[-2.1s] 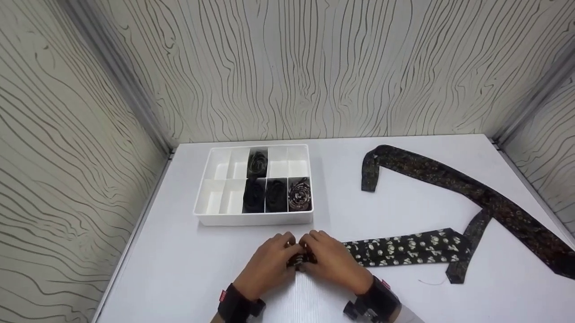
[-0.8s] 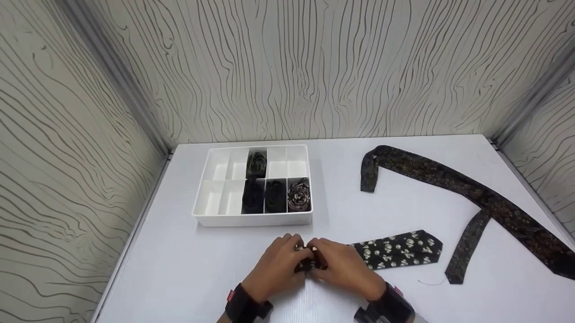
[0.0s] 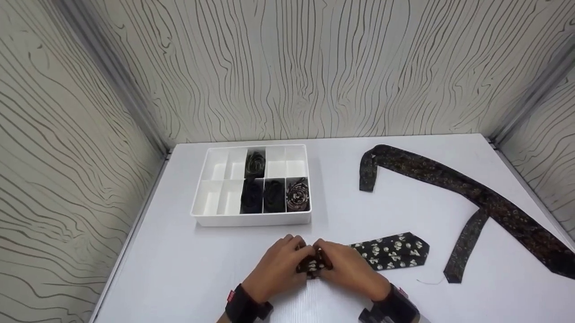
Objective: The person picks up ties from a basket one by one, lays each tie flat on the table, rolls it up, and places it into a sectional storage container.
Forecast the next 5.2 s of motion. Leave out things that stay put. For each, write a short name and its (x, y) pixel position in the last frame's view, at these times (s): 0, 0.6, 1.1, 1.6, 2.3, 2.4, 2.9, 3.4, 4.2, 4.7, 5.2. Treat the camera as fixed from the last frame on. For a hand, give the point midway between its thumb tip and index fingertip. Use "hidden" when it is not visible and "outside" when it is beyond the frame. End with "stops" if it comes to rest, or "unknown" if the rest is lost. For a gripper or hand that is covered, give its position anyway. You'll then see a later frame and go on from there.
black tie with white floral pattern: (368, 255) (366, 255) (316, 263) (319, 263) (322, 264) (321, 265) (328, 267) (326, 262) (324, 263) (326, 265) (327, 267)
left hand: (317, 270) (319, 272) (324, 271) (326, 272) (325, 271) (324, 272) (326, 274) (328, 271) (329, 270) (333, 273) (335, 271)
right hand: (319, 269) (319, 270) (322, 269) (321, 269) (326, 267) (325, 267) (337, 264) (333, 261) (330, 266) stops

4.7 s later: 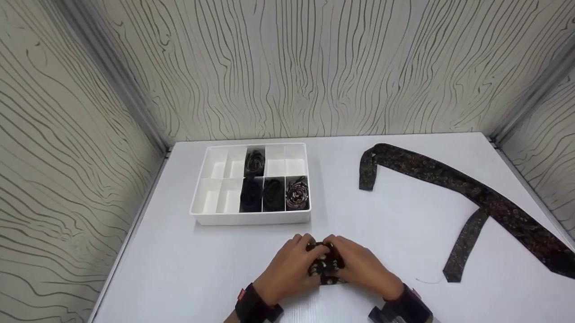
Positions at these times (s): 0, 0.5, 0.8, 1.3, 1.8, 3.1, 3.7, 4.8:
black tie with white floral pattern: (325, 264) (326, 265) (324, 262) (316, 249) (316, 245) (290, 179) (278, 149) (277, 155)
left hand: (332, 272) (334, 269) (325, 253) (324, 248) (326, 253) (300, 188) (283, 157) (284, 164)
right hand: (330, 267) (330, 269) (335, 266) (328, 257) (327, 255) (318, 207) stops

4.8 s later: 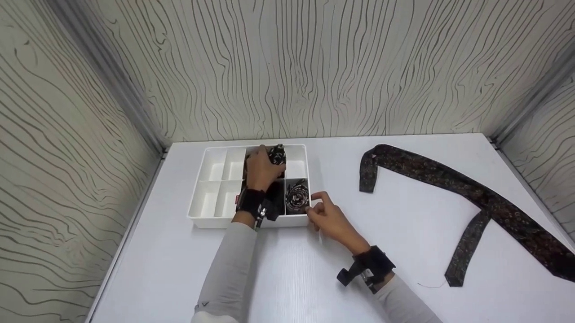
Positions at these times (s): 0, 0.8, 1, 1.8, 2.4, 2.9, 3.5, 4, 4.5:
dark brown paisley tie: (471, 189) (471, 189) (471, 189) (471, 189) (471, 189) (470, 189) (448, 210) (407, 221) (356, 233)
left hand: (283, 166) (282, 165) (281, 164) (281, 178) (279, 172) (313, 219) (329, 260) (286, 259) (234, 249)
right hand: (315, 211) (314, 211) (314, 212) (315, 212) (330, 211) (365, 206) (332, 257) (368, 241) (409, 229)

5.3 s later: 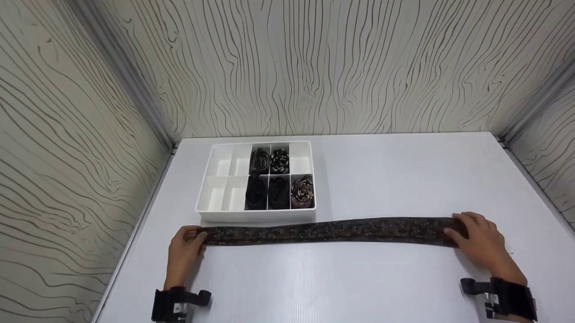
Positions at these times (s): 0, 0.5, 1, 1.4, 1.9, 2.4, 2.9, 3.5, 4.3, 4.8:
dark brown paisley tie: (346, 230) (343, 231) (343, 233) (348, 233) (354, 233) (362, 235) (352, 235) (369, 233) (376, 232) (380, 232)
left hand: (209, 237) (210, 238) (215, 236) (229, 233) (241, 234) (244, 248) (250, 254) (257, 253) (264, 253) (271, 255)
right hand: (455, 228) (464, 246) (448, 228) (392, 244) (393, 243) (402, 243) (364, 242) (278, 262) (270, 258) (275, 252)

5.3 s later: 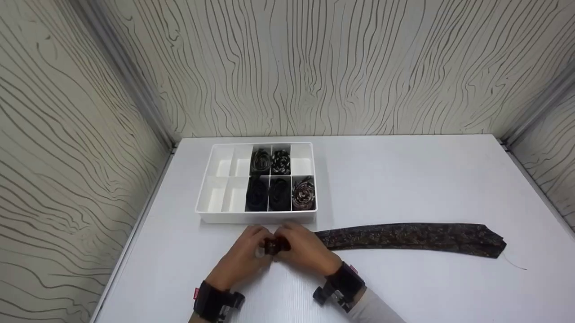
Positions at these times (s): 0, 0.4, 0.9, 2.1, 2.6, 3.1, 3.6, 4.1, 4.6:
dark brown paisley tie: (385, 236) (385, 236) (384, 238) (379, 240) (379, 240) (379, 242) (377, 242) (372, 244) (371, 245)
left hand: (279, 256) (283, 258) (286, 259) (294, 260) (297, 261) (303, 261) stops
right hand: (280, 256) (285, 256) (287, 258) (297, 259) (299, 260) (304, 261) stops

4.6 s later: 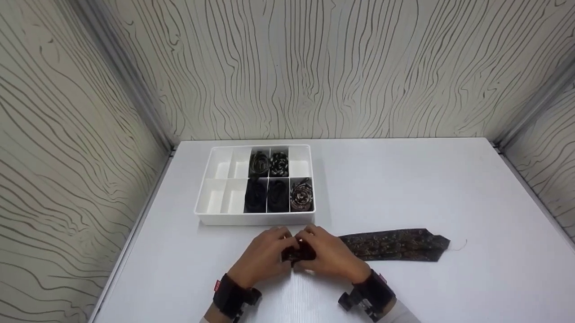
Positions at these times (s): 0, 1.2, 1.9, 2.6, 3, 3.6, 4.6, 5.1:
dark brown paisley tie: (368, 246) (365, 249) (364, 248) (364, 248) (366, 251) (366, 248) (321, 256) (325, 257)
left hand: (304, 263) (310, 268) (314, 266) (315, 266) (316, 268) (320, 268) (325, 269) (330, 267)
right hand: (304, 261) (309, 267) (313, 266) (314, 265) (314, 267) (317, 265) (326, 262) (328, 265)

